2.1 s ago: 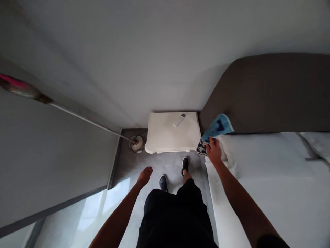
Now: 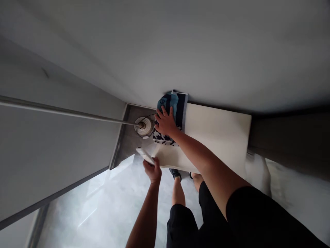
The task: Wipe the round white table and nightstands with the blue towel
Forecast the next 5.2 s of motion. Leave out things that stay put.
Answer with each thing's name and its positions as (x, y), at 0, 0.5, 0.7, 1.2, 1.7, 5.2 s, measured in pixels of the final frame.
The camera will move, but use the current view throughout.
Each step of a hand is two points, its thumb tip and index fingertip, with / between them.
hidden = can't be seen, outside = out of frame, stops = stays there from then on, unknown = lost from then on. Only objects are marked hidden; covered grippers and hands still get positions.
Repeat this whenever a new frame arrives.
blue patterned towel: (171, 118) (243, 141) (214, 142) (166, 141) (239, 156) (172, 112)
white remote control: (146, 156) (146, 186) (149, 198) (158, 205) (165, 196) (157, 208)
left hand: (155, 157)/(151, 159) (155, 183)/(152, 189) (160, 194)/(157, 203) (164, 205)/(159, 213) (169, 196)/(163, 203) (168, 209)/(164, 215)
right hand: (155, 125)/(156, 114) (229, 143)/(232, 133) (198, 147)/(200, 135) (154, 155)/(154, 147) (224, 167)/(224, 156) (158, 125)/(160, 113)

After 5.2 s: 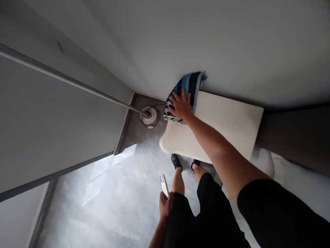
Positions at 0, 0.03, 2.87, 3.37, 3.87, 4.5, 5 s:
blue patterned towel: (183, 98) (184, 97) (220, 137) (228, 139) (251, 117) (243, 145) (244, 151)
white remote control: (164, 186) (165, 186) hidden (177, 179) (176, 179) (180, 175) (183, 174)
right hand: (169, 109)/(171, 98) (169, 107)/(171, 96) (205, 140)/(211, 129) (214, 141)/(220, 132) (237, 110)/(247, 104) (234, 129)/(243, 121) (237, 140)/(243, 133)

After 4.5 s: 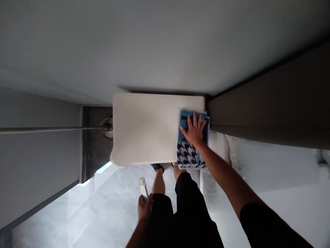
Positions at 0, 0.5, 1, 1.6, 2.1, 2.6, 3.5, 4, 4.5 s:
blue patterned towel: (192, 139) (195, 144) (199, 128) (196, 146) (188, 142) (186, 114) (168, 118) (158, 121) (144, 159)
white remote control: (144, 188) (147, 186) (144, 188) (141, 191) (137, 189) (136, 192) hidden hidden hidden
right hand: (181, 127)/(188, 116) (187, 136)/(192, 127) (191, 124)/(198, 114) (187, 147)/(193, 137) (177, 137)/(183, 126) (174, 109)/(181, 98) (156, 113)/(164, 102) (146, 122)/(154, 111) (134, 159)/(142, 146)

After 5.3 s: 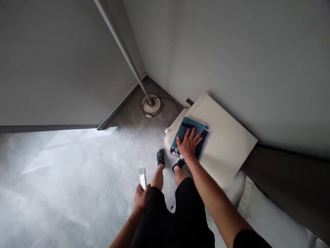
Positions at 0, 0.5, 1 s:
blue patterned towel: (189, 140) (189, 131) (183, 150)
white remote control: (143, 179) (143, 181) (159, 161)
left hand: (149, 183)/(145, 188) (150, 185)/(146, 189) (166, 169)/(158, 165)
right hand: (178, 136)/(189, 129) (178, 123)/(182, 115) (174, 156)/(166, 152)

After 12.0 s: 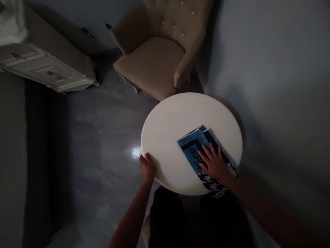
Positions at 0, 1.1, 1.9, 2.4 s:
blue patterned towel: (207, 160) (212, 177) (225, 128) (215, 172)
right hand: (199, 163)/(197, 152) (207, 177)/(215, 165) (221, 122)/(228, 111) (208, 170)/(216, 157)

